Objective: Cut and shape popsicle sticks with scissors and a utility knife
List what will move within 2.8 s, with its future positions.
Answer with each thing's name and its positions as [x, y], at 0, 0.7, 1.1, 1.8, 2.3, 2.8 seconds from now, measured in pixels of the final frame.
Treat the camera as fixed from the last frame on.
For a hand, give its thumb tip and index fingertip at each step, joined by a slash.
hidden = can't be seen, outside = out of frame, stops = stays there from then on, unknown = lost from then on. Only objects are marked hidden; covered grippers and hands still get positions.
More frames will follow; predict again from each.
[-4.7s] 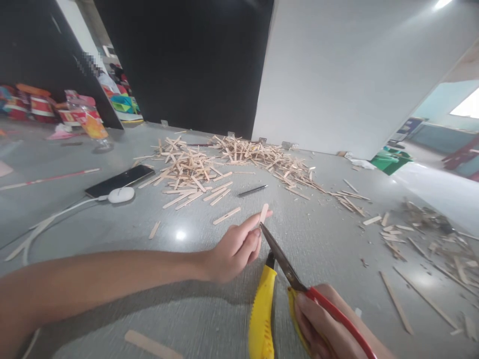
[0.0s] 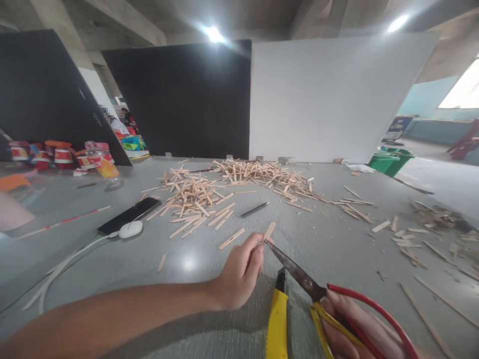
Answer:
red and yellow scissors: [322, 296] [322, 302] [322, 306] [322, 315] [323, 315] [319, 317]
left hand: [263, 244]/[271, 249] [265, 244]/[274, 247] [265, 245]/[274, 245] [270, 262]/[276, 235] [276, 266]/[277, 252] [270, 258]/[271, 241]

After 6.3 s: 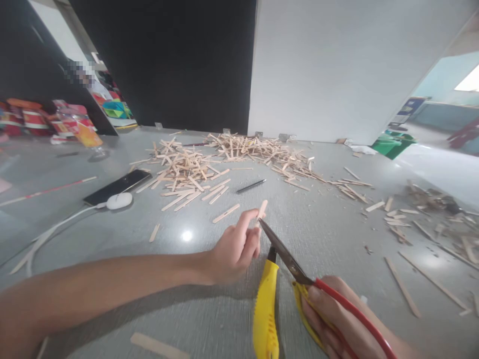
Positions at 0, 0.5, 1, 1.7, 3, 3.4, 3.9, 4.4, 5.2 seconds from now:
left hand: [258, 231]/[265, 218] [258, 223]/[265, 219] [260, 221]/[264, 220] [260, 225]/[263, 224] [260, 223]/[263, 223] [256, 224]/[263, 224] [253, 223]/[259, 231] [255, 224]/[257, 232] [258, 226]/[265, 213]

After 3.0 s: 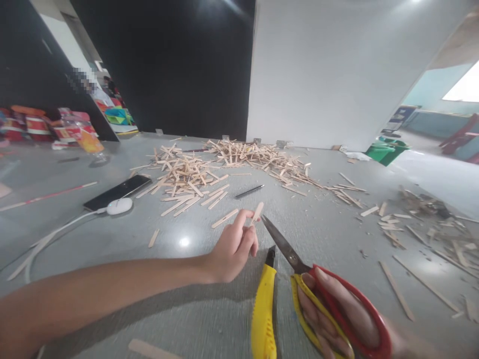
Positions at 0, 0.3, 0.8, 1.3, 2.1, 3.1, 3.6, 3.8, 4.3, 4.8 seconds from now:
red and yellow scissors: [305, 272] [303, 276] [302, 276] [302, 277] [302, 280] [306, 284] [305, 285] [305, 283] [306, 266] [303, 273]
notched wooden popsicle stick: [256, 216] [260, 218] [259, 219] [258, 219] [258, 218] [260, 227] [259, 227] [258, 226] [257, 214] [258, 214]
left hand: [258, 227]/[261, 228] [255, 228]/[261, 229] [252, 228]/[257, 235] [253, 228]/[255, 236] [256, 230]/[263, 218] [263, 235]/[264, 234] [264, 236]/[264, 234] [264, 235]/[264, 232] [261, 223]/[265, 224] [259, 224]/[265, 225]
right hand: [306, 269]/[304, 323] [306, 273]/[308, 331] [300, 270]/[325, 339] unknown

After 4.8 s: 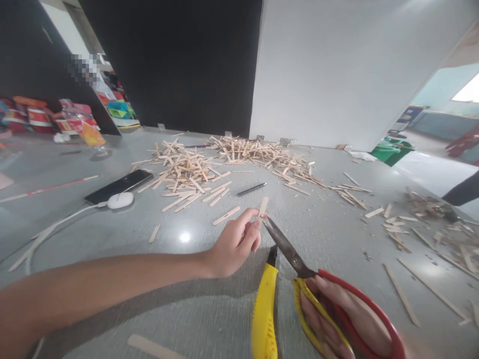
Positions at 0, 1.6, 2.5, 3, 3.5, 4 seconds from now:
red and yellow scissors: [308, 274] [310, 267] [317, 239] stops
yellow utility knife: [264, 307] [264, 307] [265, 314] [329, 324] [371, 328] [361, 327]
notched wooden popsicle stick: [261, 212] [257, 206] [256, 209] [270, 220] [276, 249] [280, 255]
left hand: [262, 222]/[268, 224] [252, 212]/[257, 227] [256, 216]/[256, 235] [271, 227]/[269, 243] [288, 262]/[283, 266] [293, 271]/[288, 270]
right hand: [307, 275]/[315, 333] [294, 283]/[315, 295] [284, 311]/[258, 297] [317, 292]/[314, 288] [314, 285]/[311, 269] [304, 291]/[298, 274]

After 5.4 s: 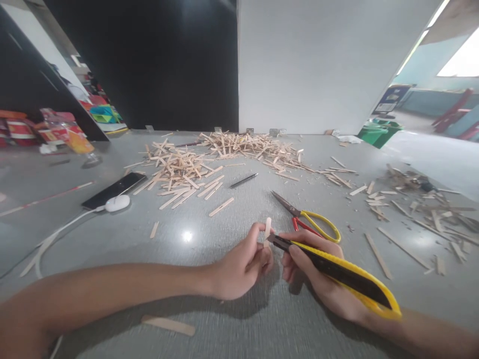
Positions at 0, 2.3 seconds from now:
yellow utility knife: [333, 267] [323, 272]
notched wooden popsicle stick: [267, 232] [277, 253]
left hand: [275, 248]/[276, 242] [268, 255]/[271, 260]
right hand: [289, 245]/[281, 242] [281, 243]/[274, 230]

